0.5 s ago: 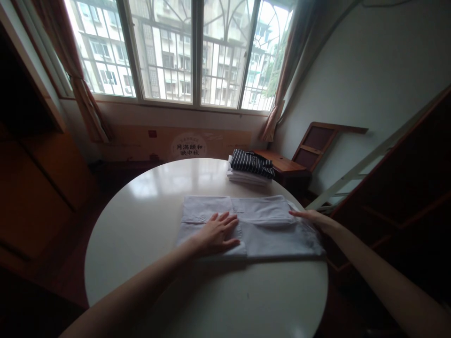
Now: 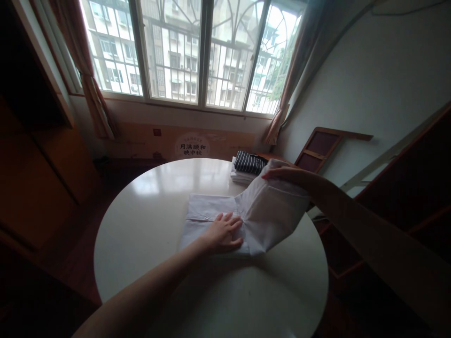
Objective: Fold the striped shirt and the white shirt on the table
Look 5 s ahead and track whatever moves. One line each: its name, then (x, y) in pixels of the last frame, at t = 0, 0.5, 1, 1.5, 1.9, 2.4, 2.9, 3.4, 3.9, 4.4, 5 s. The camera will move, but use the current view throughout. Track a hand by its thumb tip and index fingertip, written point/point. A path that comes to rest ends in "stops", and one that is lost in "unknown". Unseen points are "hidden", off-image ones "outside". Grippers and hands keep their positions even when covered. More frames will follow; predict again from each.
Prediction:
white collared shirt: (248, 216) (211, 229) (217, 222) (218, 222) (217, 222) (217, 220) (215, 220) (212, 215) (212, 214) (216, 221) (215, 220)
left hand: (243, 242)/(245, 223) (244, 257)/(245, 249) (196, 253)/(210, 260) (194, 230)/(195, 236) (190, 213)/(190, 217) (192, 198)/(189, 205) (184, 197)/(184, 202) (185, 192)/(185, 194) (184, 227)/(183, 236) (188, 227)/(181, 238) (186, 213)/(184, 222)
right hand: (264, 174)/(262, 177) (188, 180)/(186, 186) (231, 210)/(235, 210) (244, 227)/(249, 230) (240, 210)/(240, 212) (236, 195)/(235, 198) (229, 194)/(231, 194) (228, 190)/(232, 191) (244, 232)/(241, 231) (242, 228)/(245, 238) (238, 216)/(238, 220)

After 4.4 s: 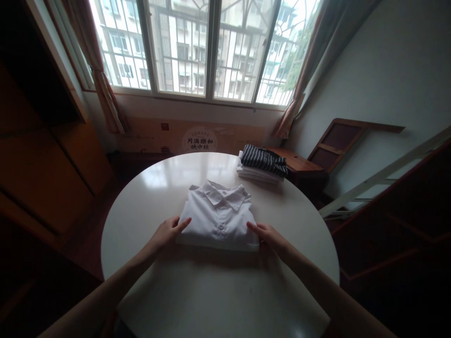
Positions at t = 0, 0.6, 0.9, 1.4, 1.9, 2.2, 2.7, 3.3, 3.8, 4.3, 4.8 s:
white collared shirt: (218, 216) (218, 215) (216, 215) (217, 211) (218, 208) (217, 211) (216, 234) stops
left hand: (189, 221)/(183, 232) (188, 207)/(186, 216) (185, 208)/(184, 215) (188, 195)/(189, 200) (190, 192)/(190, 196) (189, 195)/(190, 199) (192, 195)/(190, 201) (192, 196)/(192, 198) (215, 217)/(222, 201) (212, 230)/(208, 213) (203, 230)/(200, 215)
right hand: (246, 225)/(248, 236) (242, 213)/(242, 216) (242, 209)/(241, 212) (239, 199)/(239, 201) (237, 195)/(236, 196) (240, 201)/(241, 204) (240, 202)/(243, 205) (241, 200)/(245, 206) (228, 214)/(223, 196) (215, 233)/(219, 214) (238, 222)/(228, 215)

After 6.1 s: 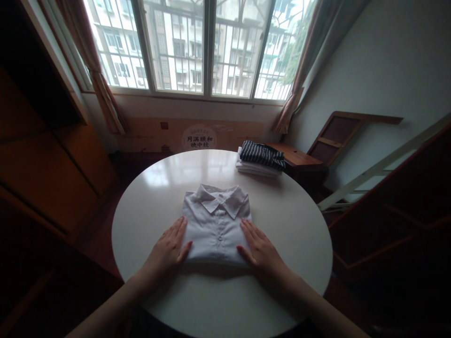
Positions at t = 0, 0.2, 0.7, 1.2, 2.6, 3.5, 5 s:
white collared shirt: (216, 226) (216, 226) (216, 226) (217, 227) (220, 237) (220, 238) (225, 211)
left hand: (189, 243)/(187, 223) (191, 232)/(189, 226) (201, 214)/(198, 205) (198, 197)/(197, 199) (205, 192)/(205, 198) (196, 201)/(190, 202) (194, 219)/(189, 225)
right hand: (238, 247)/(239, 225) (237, 235)/(239, 228) (231, 217)/(232, 220) (230, 213)/(231, 219) (241, 198)/(241, 200) (245, 211)/(251, 216) (255, 225)/(262, 232)

